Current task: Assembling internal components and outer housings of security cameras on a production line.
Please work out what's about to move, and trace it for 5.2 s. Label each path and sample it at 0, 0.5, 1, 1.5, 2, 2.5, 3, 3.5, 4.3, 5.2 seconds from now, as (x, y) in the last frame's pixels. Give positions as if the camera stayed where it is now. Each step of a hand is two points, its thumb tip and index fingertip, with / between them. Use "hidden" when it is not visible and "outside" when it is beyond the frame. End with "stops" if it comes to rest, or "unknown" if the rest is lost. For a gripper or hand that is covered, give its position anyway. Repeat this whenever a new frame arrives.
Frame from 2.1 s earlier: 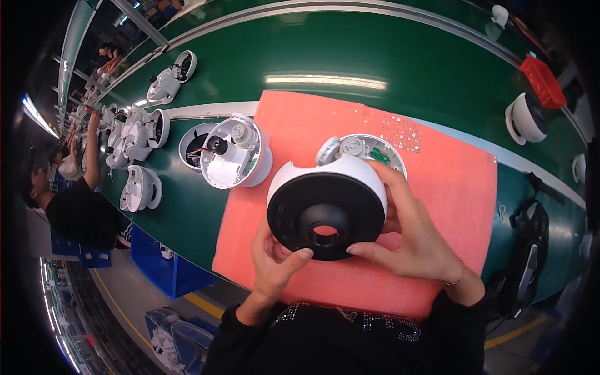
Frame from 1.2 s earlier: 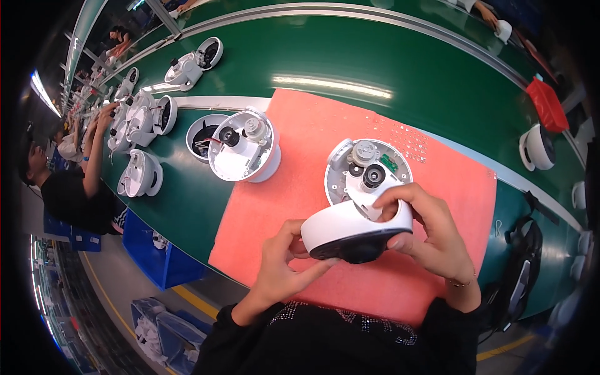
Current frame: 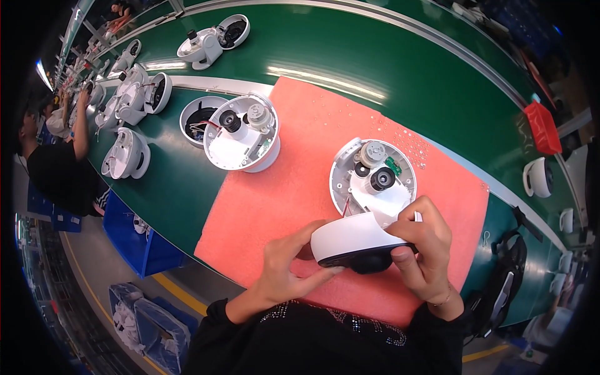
black and white camera cover: (364, 243) (347, 253) (343, 251) (339, 246) (333, 230) (358, 216) (366, 229) (357, 213) (360, 206) (344, 262)
left hand: (340, 267)/(331, 221) (319, 259)/(312, 222) (320, 258)/(306, 207) (319, 261)/(306, 215) (313, 261)/(292, 207) (306, 239)/(302, 197) (331, 257)/(327, 221) (314, 233)/(310, 198) (333, 243)/(316, 192) (301, 258)/(320, 225)
right hand: (381, 252)/(384, 228) (372, 278)/(366, 228) (370, 286)/(369, 229) (365, 272)/(372, 221) (365, 262)/(379, 196) (390, 251)/(390, 177) (395, 253)/(391, 182) (365, 262)/(402, 165) (365, 260)/(414, 161) (378, 286)/(377, 252)

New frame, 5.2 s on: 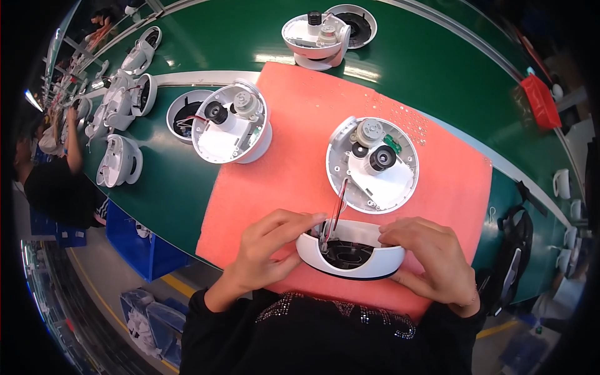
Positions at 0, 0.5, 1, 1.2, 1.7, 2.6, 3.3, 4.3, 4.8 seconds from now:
black and white camera cover: (350, 250) (361, 242) (359, 223) (360, 214) (368, 195) (383, 178) (379, 237) (372, 230) (370, 222)
left hand: (305, 248)/(322, 213) (319, 251)/(326, 203) (319, 245)/(310, 180) (321, 237)/(306, 169) (330, 223)/(315, 157) (354, 206)/(341, 138) (330, 244)/(351, 201) (336, 251)/(345, 192) (333, 240)/(328, 195)
right hand: (387, 273)/(384, 238) (380, 262)/(396, 212) (384, 259)/(395, 187) (379, 254)/(402, 172) (378, 247)/(418, 165) (401, 232)/(422, 144) (403, 256)/(421, 213) (389, 242)/(403, 206) (393, 242)/(413, 186)

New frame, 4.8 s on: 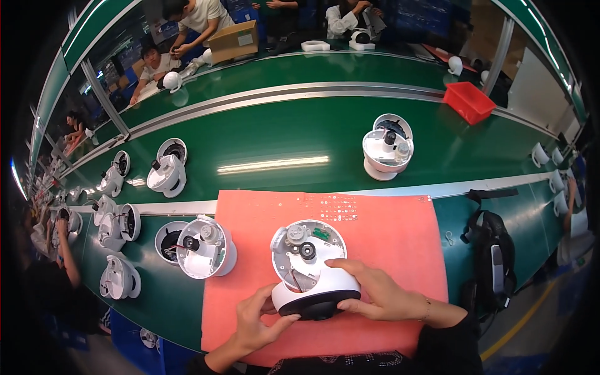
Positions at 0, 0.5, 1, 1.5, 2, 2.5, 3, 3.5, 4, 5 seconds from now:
white camera body with lens: (308, 249) (308, 249) (308, 249) (308, 249) (309, 255) (246, 303) (193, 305) (176, 287) (167, 293) (173, 291)
black and white camera cover: (316, 294) (316, 292) (313, 281) (315, 278) (242, 262) (174, 303) (131, 284) (132, 252) (138, 267) (150, 263)
white camera body with lens: (387, 154) (387, 154) (387, 154) (387, 154) (431, 148) (443, 150) (408, 146) (360, 247) (344, 250) (344, 250)
black and white camera cover: (393, 127) (393, 127) (393, 127) (393, 127) (433, 127) (432, 127) (367, 109) (302, 289) (288, 297) (373, 288)
left hand: (298, 315)/(283, 284) (296, 313)/(282, 283) (293, 302)/(276, 273) (292, 299)/(280, 266) (221, 278)/(235, 263) (188, 319)/(190, 307) (144, 297)/(148, 271) (139, 263)/(152, 250) (147, 293)/(155, 288) (326, 299)/(346, 277)
right hand: (335, 302)/(331, 260) (340, 311)/(333, 257) (335, 312)/(339, 247) (347, 303)/(335, 251) (432, 155)/(435, 162) (448, 160)/(448, 156) (433, 163)/(419, 154) (388, 234)/(363, 221) (299, 304)/(294, 260) (406, 288)/(400, 257)

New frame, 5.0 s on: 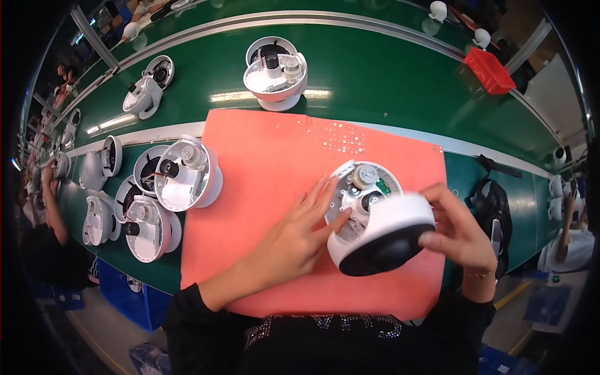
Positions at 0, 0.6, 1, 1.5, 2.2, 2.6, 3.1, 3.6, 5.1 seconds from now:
white camera body with lens: (364, 187) (364, 187) (364, 187) (364, 187) (364, 187) (363, 159) (364, 119) (358, 78) (396, 97)
black and white camera cover: (382, 235) (372, 213) (371, 201) (367, 205) (367, 202) (379, 206) (383, 177) (321, 67) (406, 77)
white camera body with lens: (275, 82) (275, 82) (275, 82) (275, 82) (275, 82) (275, 82) (275, 82) (275, 82) (435, 64)
black and white camera cover: (271, 51) (271, 51) (271, 51) (271, 51) (271, 51) (271, 51) (271, 51) (271, 51) (395, 31)
left hand: (322, 240)/(348, 217) (348, 232)/(321, 220) (349, 204)/(308, 205) (346, 205)/(307, 209) (337, 208)/(294, 205) (353, 232)/(327, 158) (343, 201)/(316, 110) (276, 93)/(283, 77) (263, 117)/(297, 111)
right hand: (418, 242)/(414, 205) (399, 206)/(394, 186) (390, 164)/(399, 186) (370, 220)/(372, 187) (382, 182)/(387, 151) (377, 195)/(388, 150) (365, 156)/(378, 108) (325, 110)/(343, 66) (453, 80)/(445, 71)

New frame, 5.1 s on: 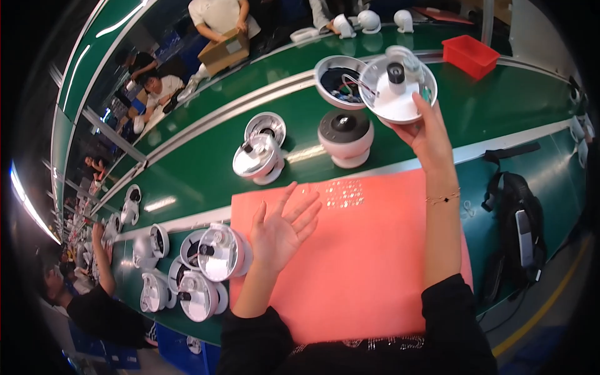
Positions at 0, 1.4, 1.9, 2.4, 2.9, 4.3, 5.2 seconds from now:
white camera body with lens: (397, 87) (303, 261) (303, 261) (303, 261) (303, 261) (305, 229) (277, 148)
black and white camera cover: (340, 82) (327, 314) (327, 267) (326, 259) (325, 258) (306, 271) (255, 196)
left hand: (263, 199)/(293, 184) (325, 328)/(312, 293) (324, 289)/(306, 282) (318, 273)/(291, 276) (320, 272)/(293, 274) (328, 280)/(294, 220) (235, 198)/(255, 144)
right hand: (416, 96)/(411, 88) (375, 324)/(337, 286) (362, 266)/(367, 244) (354, 226)/(382, 234) (356, 231)/(380, 229) (327, 270)/(329, 206) (288, 221)/(301, 129)

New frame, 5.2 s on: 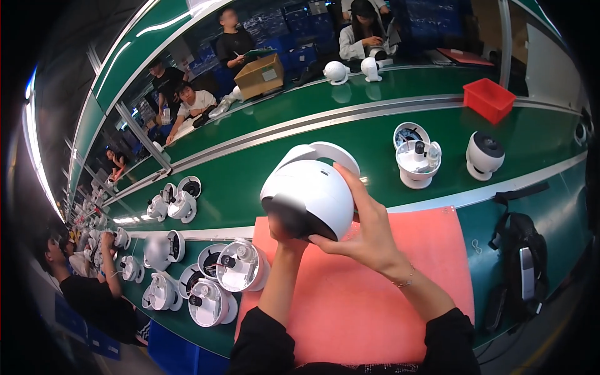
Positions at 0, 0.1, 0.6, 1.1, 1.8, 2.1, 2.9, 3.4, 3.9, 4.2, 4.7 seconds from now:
white camera body with lens: (317, 178) (321, 171) (331, 172) (348, 185) (350, 188) stops
black and white camera cover: (300, 212) (304, 203) (358, 164) (344, 165) (346, 170) stops
white camera body with lens: (418, 162) (418, 162) (418, 162) (444, 157) (382, 164) (356, 238) (324, 272) stops
black and white camera cover: (411, 136) (411, 136) (411, 136) (433, 133) (317, 173) (327, 309) (351, 329) (392, 263) (376, 255) (375, 266) (374, 266)
left hand: (270, 217)/(292, 173) (268, 201)/(292, 169) (344, 172)/(339, 161) (333, 169)/(328, 173) (294, 214)/(337, 206) (282, 284)/(318, 281) (286, 314)/(313, 298) (337, 297)/(342, 274) (324, 291)/(326, 282) (340, 282)/(329, 281) (340, 277)/(316, 287)
right hand: (316, 241)/(337, 166) (315, 229)/(346, 161) (370, 169)/(356, 174) (445, 164)/(451, 163) (412, 159)/(395, 165) (373, 215)/(367, 223) (364, 336)/(333, 316) (394, 255)/(379, 233) (376, 242)/(367, 226) (372, 253)/(365, 235) (362, 230)/(384, 247)

